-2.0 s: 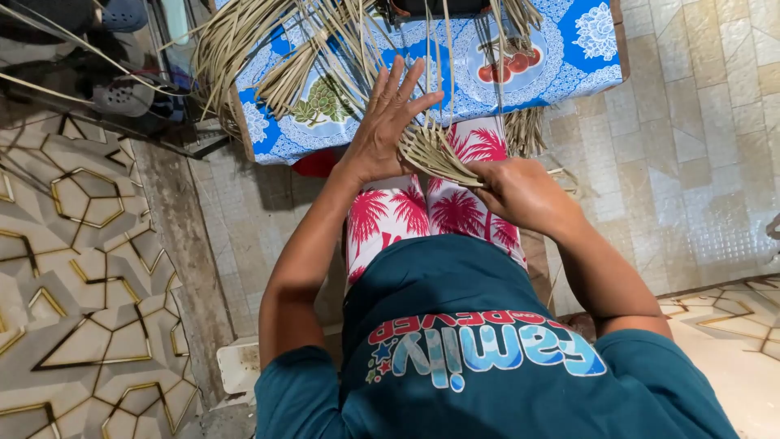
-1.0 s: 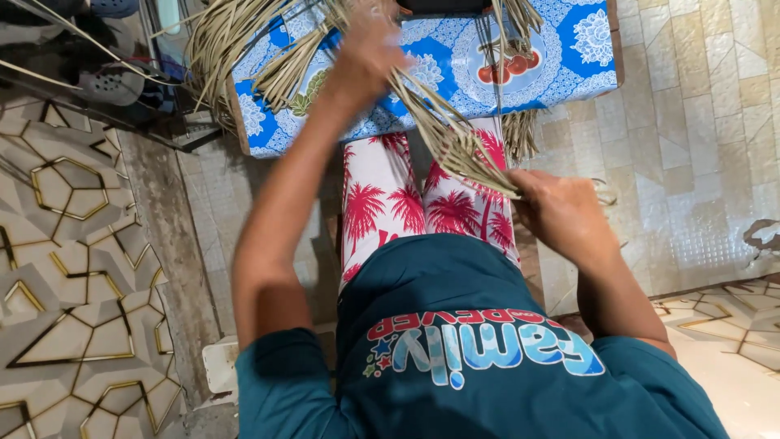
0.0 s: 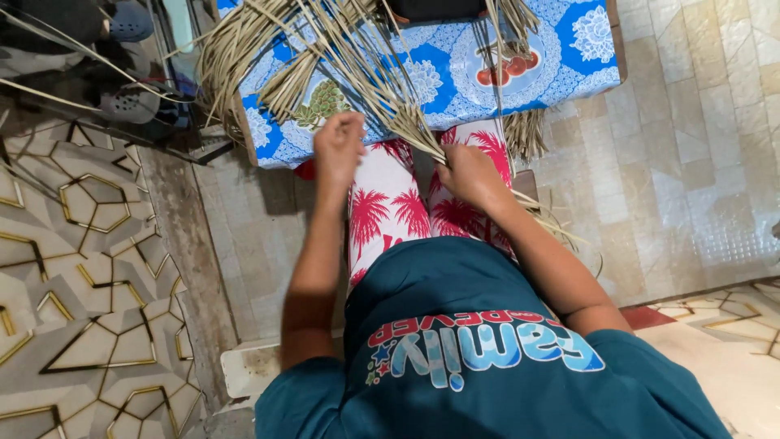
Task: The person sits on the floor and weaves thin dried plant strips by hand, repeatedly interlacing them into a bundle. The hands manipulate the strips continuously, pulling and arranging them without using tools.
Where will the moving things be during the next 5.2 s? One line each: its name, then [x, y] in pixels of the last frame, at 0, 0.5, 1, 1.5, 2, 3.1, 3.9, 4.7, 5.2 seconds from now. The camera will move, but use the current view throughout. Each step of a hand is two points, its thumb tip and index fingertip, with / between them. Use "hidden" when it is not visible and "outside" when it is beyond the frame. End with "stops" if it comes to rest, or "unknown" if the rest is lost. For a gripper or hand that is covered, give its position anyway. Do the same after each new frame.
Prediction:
partly woven bundle of dried strips: [411, 126] [411, 131] [409, 133] [411, 130] [410, 128] [407, 134] [407, 139] [399, 140] [395, 141]
left hand: [357, 120]/[359, 119] [387, 126]/[393, 128] [390, 125]/[396, 130] [390, 129]/[396, 134] [384, 130]/[389, 129] [377, 129]/[385, 130] [382, 129]/[383, 137] [382, 124]/[385, 137] [373, 122]/[380, 133]
right hand: [438, 170]/[439, 165] [435, 176]/[436, 170] [502, 254]/[507, 200] [523, 225]/[513, 184] [511, 147]/[505, 160] [488, 200]/[487, 191] [415, 199]/[428, 153] [428, 200]/[422, 161] [437, 198]/[426, 170]

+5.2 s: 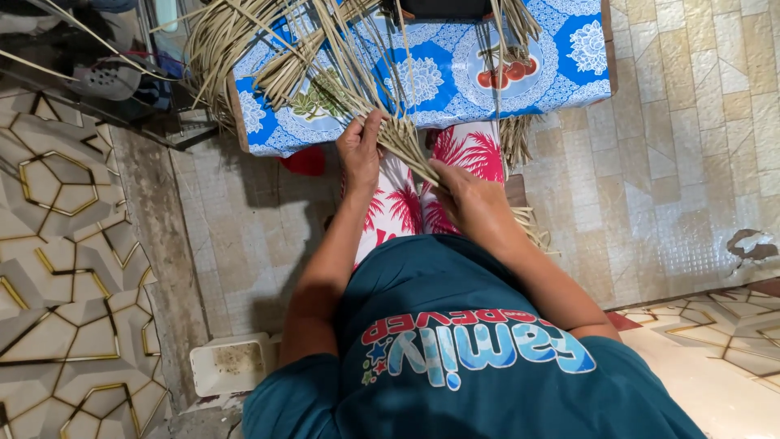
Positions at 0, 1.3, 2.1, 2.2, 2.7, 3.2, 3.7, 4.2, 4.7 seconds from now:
partly woven bundle of dried strips: [397, 134] [412, 119] [391, 121] [395, 121] [402, 122] [406, 113] [404, 100] stops
left hand: [375, 114]/[381, 125] [378, 125]/[376, 116] [359, 121]/[377, 111] [363, 120]/[379, 111] [374, 110]/[386, 117] [380, 111]/[387, 123] [368, 117]/[394, 118] [399, 120]/[397, 122] [391, 119]/[394, 116]
right hand: [437, 194]/[428, 164] [447, 160]/[447, 161] [424, 172]/[428, 181] [431, 168]/[438, 187] [436, 152]/[426, 139] [462, 134]/[446, 114] [457, 151]/[443, 119] [458, 165]/[442, 133] [467, 157]/[449, 130]

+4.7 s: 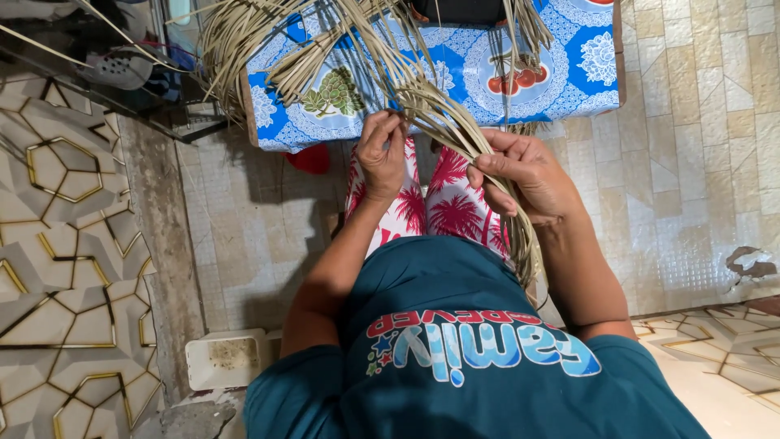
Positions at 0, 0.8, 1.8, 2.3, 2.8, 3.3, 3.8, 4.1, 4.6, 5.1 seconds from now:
partly woven bundle of dried strips: [419, 99] [420, 116] [412, 135] [416, 129] [408, 127] [401, 121] [401, 120] stops
left hand: [403, 121]/[406, 119] [379, 123]/[408, 134] [390, 104]/[416, 88] [401, 4]/[382, 26] outside [383, 114]/[380, 109] [382, 112]/[383, 113] [380, 114]/[381, 114] [356, 119]/[360, 115] [437, 151]/[440, 147]
right hand: [479, 161]/[461, 135] [465, 185]/[454, 157] [457, 201]/[443, 177] [455, 197]/[439, 176] [453, 190]/[441, 170] [439, 182]/[431, 156] [431, 193]/[432, 156] [476, 159]/[478, 143] [493, 144]/[500, 138] [515, 152]/[521, 150]

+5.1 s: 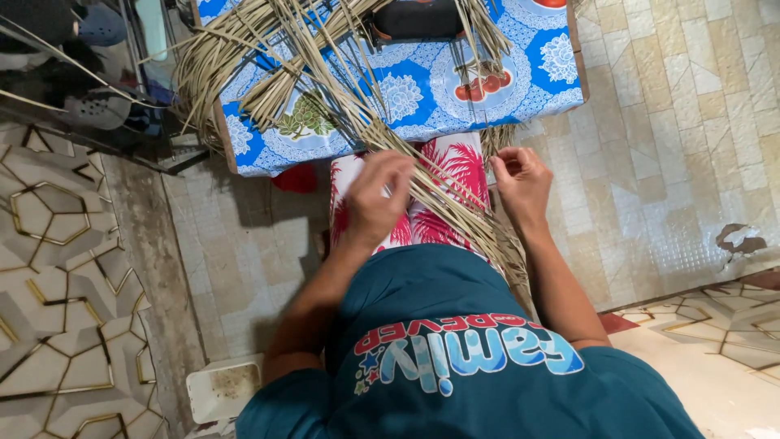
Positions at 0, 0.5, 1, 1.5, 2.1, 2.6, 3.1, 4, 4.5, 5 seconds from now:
single dried plant strip: [474, 110] [483, 119] [504, 133] [637, 132] [658, 212] [501, 187] [309, 180] [376, 154] [418, 117] [425, 113]
left hand: [411, 168]/[413, 164] [479, 183]/[488, 179] [464, 96]/[518, 70] [481, 74]/[494, 47] [542, 177]/[593, 156] [498, 179]/[505, 182] [103, 152]/[110, 138] [369, 160]/[370, 151] [340, 165]/[344, 166] [351, 140]/[353, 148]
right hand: [489, 160]/[495, 158] [493, 206]/[497, 202] [519, 198]/[520, 198] outside/[779, 247] [546, 193]/[548, 193] [513, 210]/[515, 207] [520, 216]/[524, 213] [389, 149]/[387, 148] [523, 58]/[518, 61] unknown

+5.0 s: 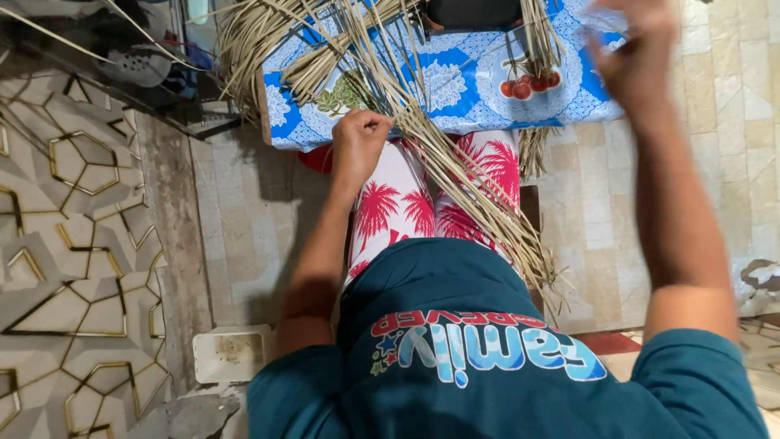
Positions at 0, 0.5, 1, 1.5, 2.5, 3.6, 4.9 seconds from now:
partly woven bundle of dried strips: [412, 122] [410, 126] [407, 127] [404, 130] [404, 126] [403, 127] [401, 135]
single dried plant strip: [469, 101] [497, 81] [496, 79] [494, 75] [490, 65] [489, 69] [494, 70]

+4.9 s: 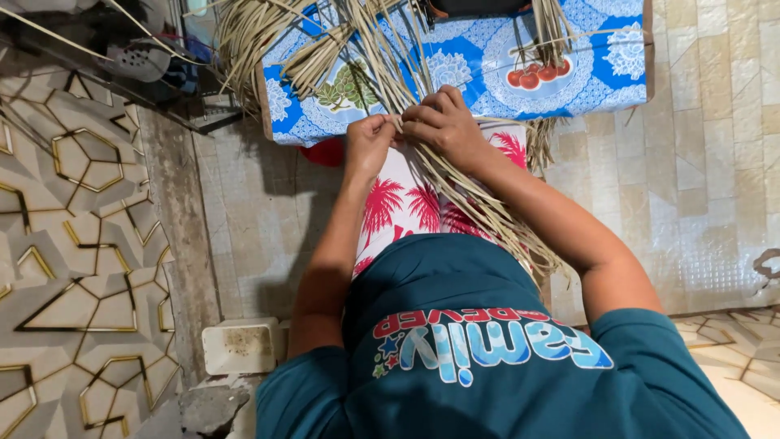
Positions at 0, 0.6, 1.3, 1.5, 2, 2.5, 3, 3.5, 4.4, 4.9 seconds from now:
partly woven bundle of dried strips: [405, 127] [412, 124] [415, 116] [416, 116] [414, 123] [418, 120] [419, 120] [418, 121] [420, 121] [424, 123]
left hand: [398, 122]/[406, 123] [400, 128]/[406, 134] [405, 125]/[411, 126] [407, 123]/[416, 125] [405, 123]/[413, 126] [409, 128]/[416, 130] [410, 128]/[416, 130] [409, 128]/[420, 128] [409, 128]/[420, 127] [414, 128]/[413, 141]
right hand: [399, 133]/[400, 127] [406, 119]/[400, 110] [411, 112]/[412, 116] [412, 111]/[413, 111] [416, 136]/[419, 123] [410, 114]/[407, 116] [419, 116]/[411, 115] [421, 109]/[419, 118] [419, 116]/[422, 118] [423, 118]/[422, 117]

